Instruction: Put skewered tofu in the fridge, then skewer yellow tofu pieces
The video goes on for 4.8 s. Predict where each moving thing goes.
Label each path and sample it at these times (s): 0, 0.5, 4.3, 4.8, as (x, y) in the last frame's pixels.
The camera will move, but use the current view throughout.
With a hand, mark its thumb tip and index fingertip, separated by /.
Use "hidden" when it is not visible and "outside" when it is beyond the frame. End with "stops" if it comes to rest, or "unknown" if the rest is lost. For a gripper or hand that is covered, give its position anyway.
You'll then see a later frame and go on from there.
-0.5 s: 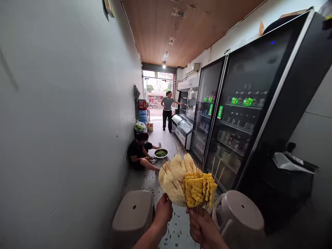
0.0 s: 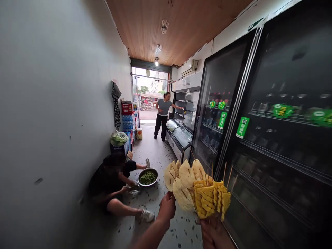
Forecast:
small bunch of pale tofu skewers: (155, 183) (166, 131) (176, 96) (176, 96)
large bunch of pale tofu skewers: (187, 185) (173, 129) hidden hidden
bunch of yellow tofu skewers: (212, 199) (180, 130) hidden hidden
right hand: (202, 219)/(199, 225) (178, 134)/(177, 137) unknown

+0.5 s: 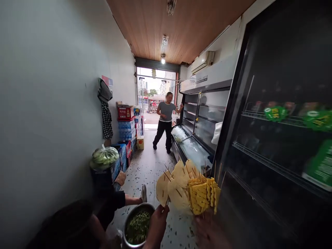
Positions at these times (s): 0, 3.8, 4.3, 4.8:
small bunch of pale tofu skewers: (164, 188) (185, 98) stops
large bunch of pale tofu skewers: (182, 185) hidden hidden (187, 109)
bunch of yellow tofu skewers: (203, 196) hidden hidden (186, 110)
left hand: (169, 205)/(170, 206) (188, 100)/(187, 99) (187, 100)/(187, 100) (182, 109)/(185, 110)

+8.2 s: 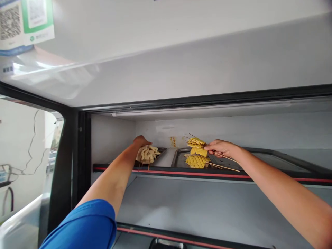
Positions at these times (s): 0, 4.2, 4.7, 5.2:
large bunch of pale tofu skewers: (147, 154) (157, 154) (157, 151) (149, 152)
bunch of yellow tofu skewers: (198, 146) (214, 146) stops
left hand: (156, 143)/(150, 144) (143, 166)/(148, 156) (151, 153)/(151, 154) (142, 156)/(137, 155)
right hand: (203, 148)/(210, 152) (220, 149)/(228, 151) stops

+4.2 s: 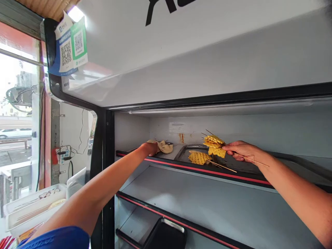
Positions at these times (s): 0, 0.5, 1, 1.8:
large bunch of pale tofu skewers: (162, 147) (161, 145) (156, 145) (154, 145)
left hand: (152, 156)/(157, 148) (158, 146)/(159, 147) (152, 148)/(148, 146) (208, 153)/(212, 155)

